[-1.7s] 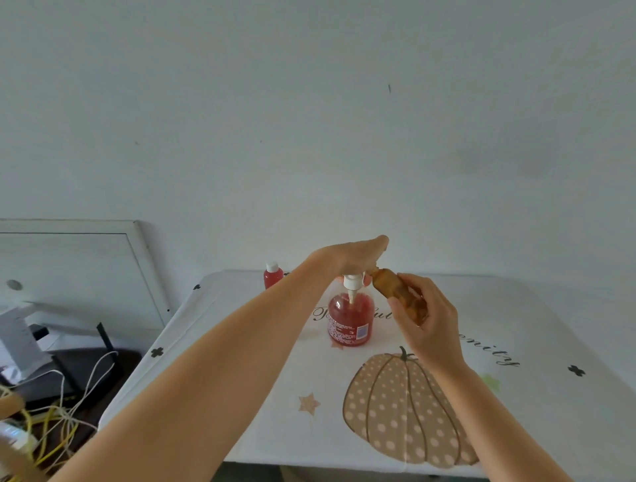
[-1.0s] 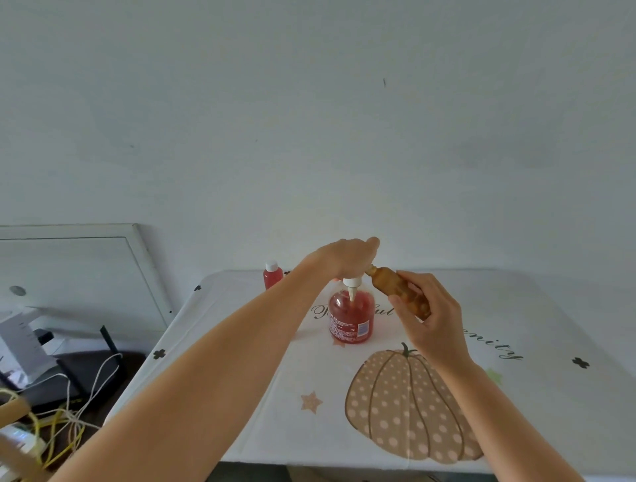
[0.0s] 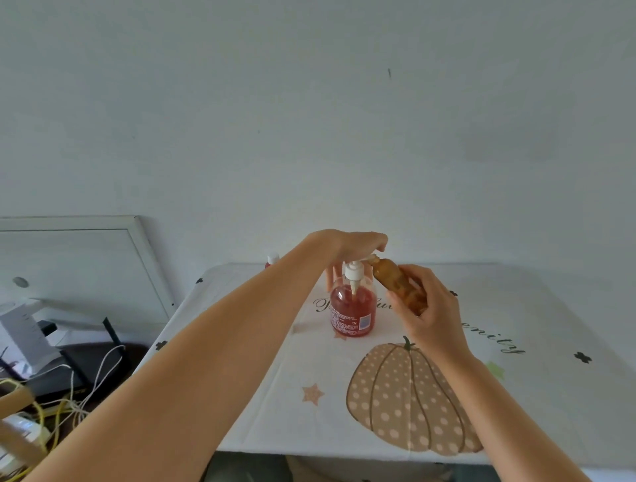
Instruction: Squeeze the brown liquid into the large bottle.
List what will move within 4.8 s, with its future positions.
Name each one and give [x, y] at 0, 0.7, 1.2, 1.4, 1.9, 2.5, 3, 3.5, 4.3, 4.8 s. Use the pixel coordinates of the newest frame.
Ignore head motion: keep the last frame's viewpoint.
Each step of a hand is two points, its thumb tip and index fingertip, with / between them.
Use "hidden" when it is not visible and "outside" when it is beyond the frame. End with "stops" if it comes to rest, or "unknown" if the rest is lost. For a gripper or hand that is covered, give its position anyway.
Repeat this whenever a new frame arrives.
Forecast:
left hand: [381, 254]/[366, 286] [380, 255]/[365, 287] [381, 253]/[368, 279] [380, 251]/[367, 280] [383, 239]/[374, 276] [381, 246]/[375, 272] [376, 231]/[369, 257] [379, 231]/[369, 258] [371, 240]/[362, 257] [368, 243]/[361, 258]
right hand: [391, 294]/[398, 273] [390, 294]/[400, 271] [391, 297]/[398, 273] [391, 297]/[398, 275] [391, 292]/[401, 273] [391, 295]/[402, 273] [390, 292]/[402, 273] [390, 293]/[403, 273] [397, 290]/[404, 269] [406, 302]/[413, 275]

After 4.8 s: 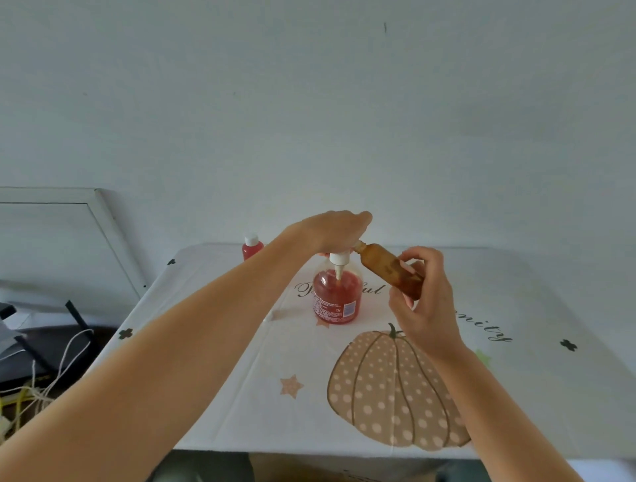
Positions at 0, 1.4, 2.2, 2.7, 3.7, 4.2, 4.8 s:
left hand: [355, 225]/[348, 240] [354, 229]/[347, 241] [356, 228]/[349, 239] [347, 237]/[347, 241] [356, 238]/[352, 244] [360, 231]/[348, 245] [352, 239]/[344, 246]

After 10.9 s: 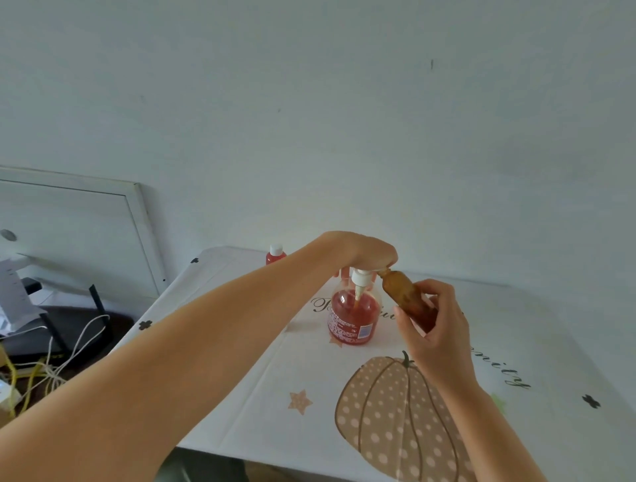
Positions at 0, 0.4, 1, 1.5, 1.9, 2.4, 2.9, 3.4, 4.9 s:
left hand: [382, 266]/[370, 279] [377, 255]/[375, 258] [400, 226]/[387, 265] [385, 252]/[375, 280] [383, 258]/[372, 274] [385, 263]/[370, 284] [384, 267]/[371, 285] [372, 267]/[373, 266] [381, 264]/[379, 267]
right hand: [396, 310]/[414, 293] [412, 312]/[418, 294] [416, 310]/[422, 295] [413, 310]/[420, 292] [414, 309]/[422, 291] [414, 309]/[422, 292] [414, 311]/[422, 292] [413, 312]/[422, 293] [406, 313]/[421, 293]

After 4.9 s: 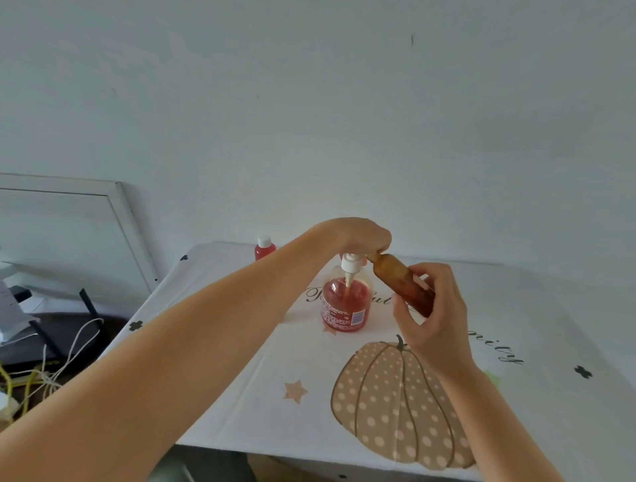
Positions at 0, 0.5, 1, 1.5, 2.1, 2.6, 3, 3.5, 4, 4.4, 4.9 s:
left hand: [370, 250]/[368, 253] [367, 258]/[366, 270] [380, 243]/[370, 253] [375, 241]/[368, 253] [383, 242]/[371, 250] [370, 253]/[363, 265] [374, 248]/[365, 259] [369, 252]/[360, 260] [366, 256]/[364, 263] [370, 258]/[362, 271] [375, 241]/[363, 252]

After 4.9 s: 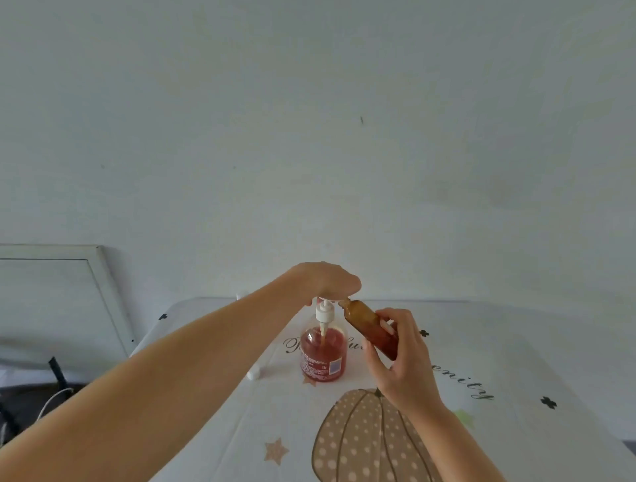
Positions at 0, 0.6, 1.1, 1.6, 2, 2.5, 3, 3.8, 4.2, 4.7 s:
small amber bottle: [371, 329] [371, 329] [372, 330] [371, 331] [364, 331] [362, 330] [359, 330] stops
left hand: [346, 290]/[335, 301] [345, 298]/[337, 310] [344, 301]/[337, 317] [339, 305]/[338, 318] [337, 249]/[358, 289] [340, 340]/[331, 286] [350, 344]/[326, 286] [350, 345]/[325, 287] [350, 348]/[325, 283] [351, 347]/[322, 281]
right hand: [365, 342]/[375, 320] [367, 341]/[376, 322] [366, 344]/[376, 323] [366, 344]/[376, 321] [353, 344]/[361, 326] [352, 346]/[359, 324] [350, 346]/[356, 323] stops

